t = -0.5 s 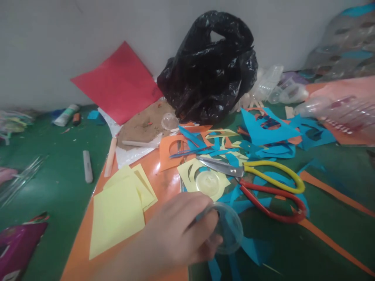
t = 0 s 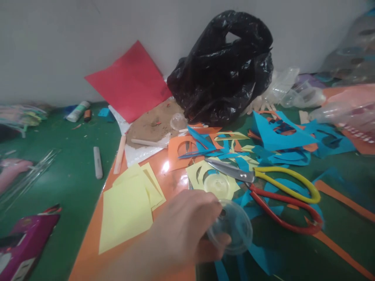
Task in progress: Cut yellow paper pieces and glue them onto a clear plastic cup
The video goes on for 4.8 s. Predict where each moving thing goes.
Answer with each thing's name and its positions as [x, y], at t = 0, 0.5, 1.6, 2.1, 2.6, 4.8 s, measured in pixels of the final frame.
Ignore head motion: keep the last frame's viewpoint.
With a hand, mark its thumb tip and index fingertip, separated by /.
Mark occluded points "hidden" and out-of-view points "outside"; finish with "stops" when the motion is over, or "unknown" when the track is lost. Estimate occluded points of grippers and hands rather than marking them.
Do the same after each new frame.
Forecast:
clear plastic cup: [231, 227] [225, 219] [221, 182] [222, 181] [221, 181] [227, 188]
left hand: [234, 233]/[215, 226] [224, 231]/[217, 199] [200, 206]/[214, 176] [200, 205]/[212, 176] [199, 204]/[213, 176] [213, 200]/[214, 177]

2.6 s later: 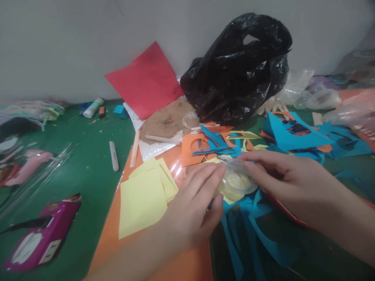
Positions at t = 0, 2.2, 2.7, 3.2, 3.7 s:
clear plastic cup: [238, 175] [243, 182] stops
left hand: [216, 196]/[233, 169] [227, 194]/[228, 173] [226, 193]/[228, 173] [227, 194]/[229, 173] [229, 193]/[229, 174]
right hand: [243, 165]/[236, 167] [242, 186]/[241, 171] unknown

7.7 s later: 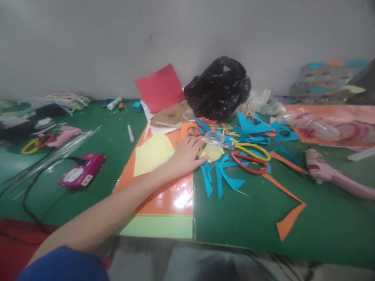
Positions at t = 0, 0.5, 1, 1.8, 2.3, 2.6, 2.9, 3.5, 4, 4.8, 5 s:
yellow square paper sheet: [151, 157] [151, 157] [151, 157] [152, 155] [160, 162] [170, 168] [217, 177] [219, 168] [222, 171] stops
left hand: [210, 156]/[207, 144] [211, 157]/[209, 144] [215, 155]/[210, 141] [163, 147]/[161, 143] unknown

